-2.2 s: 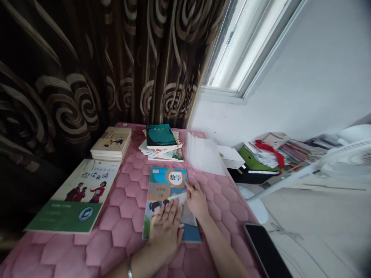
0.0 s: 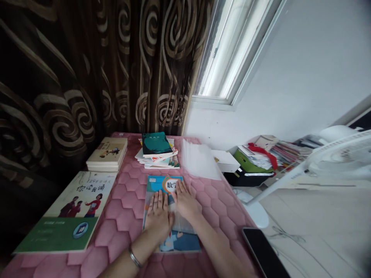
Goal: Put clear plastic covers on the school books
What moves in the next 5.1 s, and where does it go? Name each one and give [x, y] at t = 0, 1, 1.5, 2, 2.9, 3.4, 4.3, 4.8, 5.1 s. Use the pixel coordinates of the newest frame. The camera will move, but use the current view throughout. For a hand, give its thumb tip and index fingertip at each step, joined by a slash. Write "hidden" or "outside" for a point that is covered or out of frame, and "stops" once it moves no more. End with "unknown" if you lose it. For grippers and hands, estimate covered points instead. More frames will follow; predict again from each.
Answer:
blue math textbook: [170, 211] [169, 211] [163, 178] [160, 203] stops
clear plastic book cover: [175, 214] [172, 210] [160, 180] [159, 203] [162, 204] [161, 200] [160, 162] [157, 169] [158, 168]
left hand: [170, 212]/[166, 195] [170, 212]/[166, 195] [134, 160]/[145, 164] [133, 198]/[134, 185] [143, 230]/[156, 218] [132, 220]/[138, 202] [134, 221]/[138, 203] [133, 221]/[137, 204] [134, 222]/[141, 209]
right hand: [173, 194]/[175, 184] [181, 205]/[180, 206] [179, 195]/[170, 189] [172, 226]/[164, 221] [180, 230]/[170, 224] [188, 207]/[184, 211] [175, 147]/[174, 149] [179, 179]/[175, 180] [187, 232]/[180, 219]

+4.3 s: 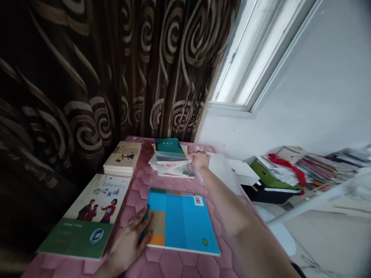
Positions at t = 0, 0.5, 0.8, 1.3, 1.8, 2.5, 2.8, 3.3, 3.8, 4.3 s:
blue math textbook: [179, 219] [179, 219] [179, 219] [178, 218] [179, 220] [178, 219] [178, 221] [179, 232] [178, 228] [180, 228]
clear plastic book cover: [176, 170] [178, 181] [181, 180] [181, 180] [181, 180] [181, 180] [181, 180] [181, 180] [174, 181] [178, 179]
left hand: [149, 232]/[153, 213] [148, 231]/[152, 213] [148, 232]/[155, 219] [149, 242]/[156, 222] [151, 208]/[151, 201] [174, 246]/[180, 232] [175, 249]/[180, 236] outside/[179, 264] [148, 177]/[148, 176] [158, 170]/[156, 173]
right hand: [192, 155]/[190, 156] [197, 191]/[193, 192] [207, 254]/[198, 236] [210, 248]/[201, 238] [213, 212]/[206, 214] [191, 206]/[180, 194] [176, 212]/[164, 206] [168, 209]/[158, 202] [163, 205]/[159, 203] [153, 221]/[153, 206]

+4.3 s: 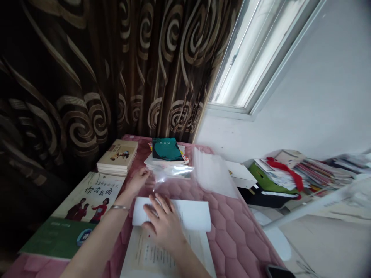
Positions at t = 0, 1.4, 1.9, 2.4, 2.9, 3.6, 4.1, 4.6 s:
left hand: [153, 170]/[150, 173] [150, 190]/[149, 181] [149, 189]/[147, 183] [148, 188]/[145, 181] [146, 186]/[144, 183] [149, 186]/[146, 183] stops
right hand: [144, 222]/[144, 206] [164, 202]/[162, 198] [195, 197]/[199, 190] [201, 198]/[209, 183] [205, 197]/[206, 190] [203, 196]/[202, 200] [202, 197]/[202, 196] [201, 197]/[202, 197]

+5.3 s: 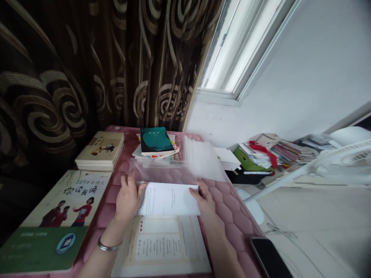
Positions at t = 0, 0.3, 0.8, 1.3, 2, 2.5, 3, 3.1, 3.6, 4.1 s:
right hand: [190, 188]/[192, 185] [190, 187]/[192, 190] [191, 188]/[192, 188] [192, 188]/[192, 188] [192, 186]/[201, 190] [192, 188]/[198, 186] [192, 189]/[193, 192] [192, 187]/[194, 191] [194, 189]/[194, 185] [193, 189]/[193, 189]

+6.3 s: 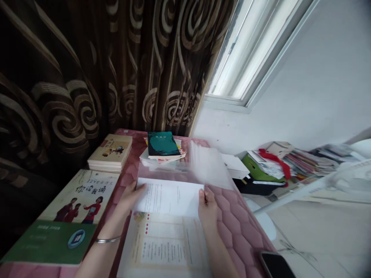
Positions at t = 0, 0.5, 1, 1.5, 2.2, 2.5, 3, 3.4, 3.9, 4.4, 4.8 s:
left hand: [145, 185]/[142, 186] [145, 189]/[142, 193] [144, 189]/[143, 192] [144, 189]/[142, 193] [143, 189]/[142, 193] [143, 188]/[141, 195] [142, 187]/[142, 192] [142, 187]/[141, 196] stops

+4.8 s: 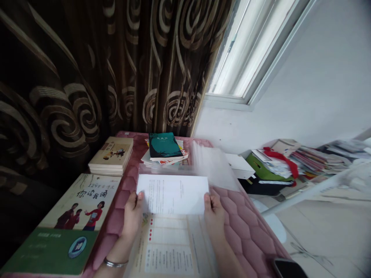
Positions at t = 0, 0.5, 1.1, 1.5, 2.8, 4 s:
right hand: [206, 194]/[207, 206] [206, 194]/[207, 205] [205, 195]/[205, 204] [204, 195]/[203, 198] [204, 196]/[204, 199] [208, 180]/[206, 177]

